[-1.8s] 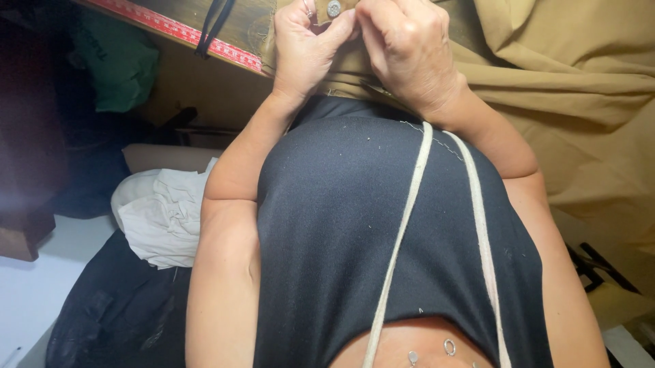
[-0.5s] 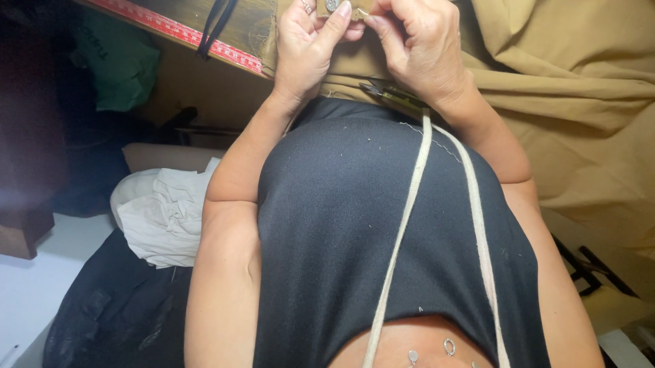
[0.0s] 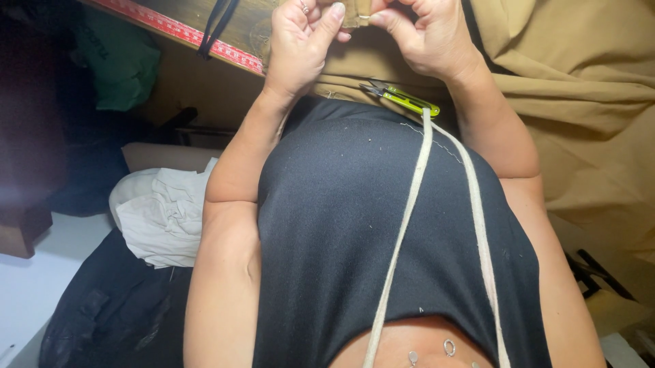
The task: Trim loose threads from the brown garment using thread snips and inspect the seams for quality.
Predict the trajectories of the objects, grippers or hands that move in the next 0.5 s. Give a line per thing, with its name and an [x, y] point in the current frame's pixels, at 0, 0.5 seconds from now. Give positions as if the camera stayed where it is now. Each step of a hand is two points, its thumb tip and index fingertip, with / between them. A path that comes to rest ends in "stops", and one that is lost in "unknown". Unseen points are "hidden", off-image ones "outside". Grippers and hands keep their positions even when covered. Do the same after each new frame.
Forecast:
left hand: [343, 5]/outside [346, 8]/[363, 13]

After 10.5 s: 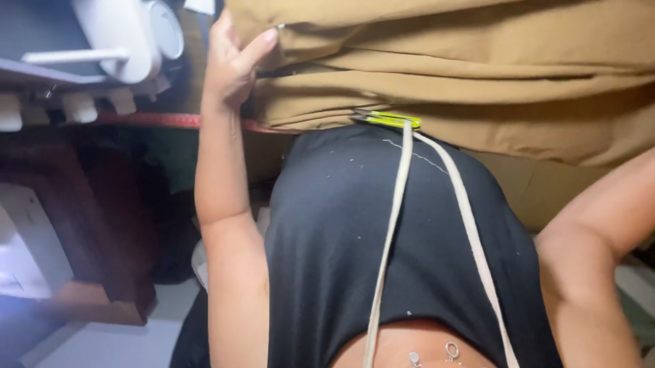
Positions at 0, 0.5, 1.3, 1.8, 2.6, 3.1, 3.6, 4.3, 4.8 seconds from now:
brown garment: [450, 66] [455, 84] [489, 114] [508, 131] [494, 132] [494, 129] [495, 130] [492, 134] [498, 142]
left hand: [275, 34]/[263, 3] [355, 8]/[347, 9] unknown

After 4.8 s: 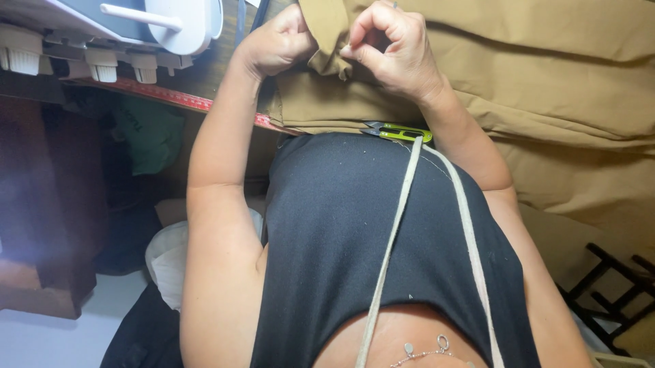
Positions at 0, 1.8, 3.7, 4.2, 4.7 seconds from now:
brown garment: [501, 97] hidden [547, 72] [543, 66] [552, 68]
right hand: [340, 47]/[357, 46] [390, 73]/[431, 31] unknown

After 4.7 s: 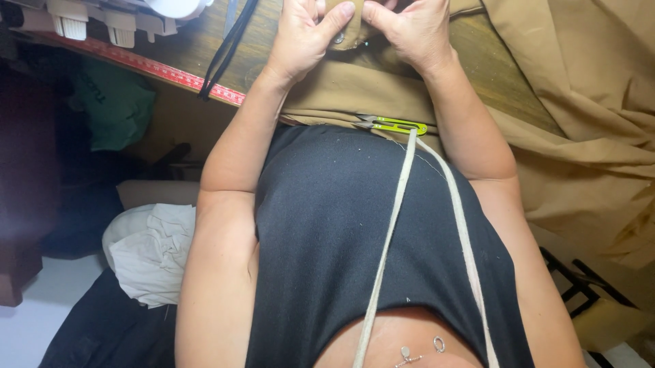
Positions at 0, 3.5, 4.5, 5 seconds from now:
brown garment: [553, 87] [540, 93] stops
left hand: [352, 8]/[357, 1] [355, 20]/[363, 13] outside [330, 2]/outside

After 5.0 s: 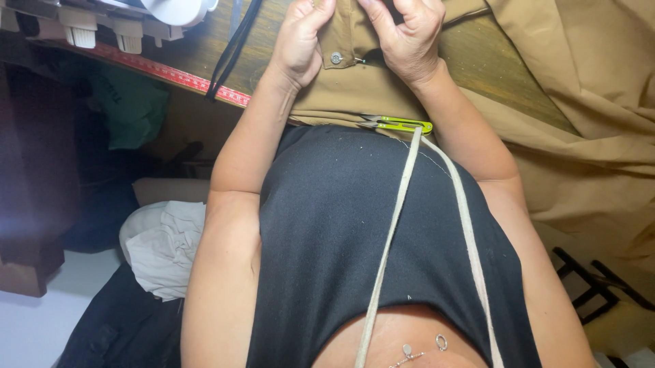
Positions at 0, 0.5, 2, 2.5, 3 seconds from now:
brown garment: [558, 87] [558, 86] [588, 96] [560, 85] [555, 77]
left hand: outside [354, 11]/[355, 4] outside outside/[357, 3] outside
right hand: outside/[374, 1] [369, 4]/[366, 0] unknown

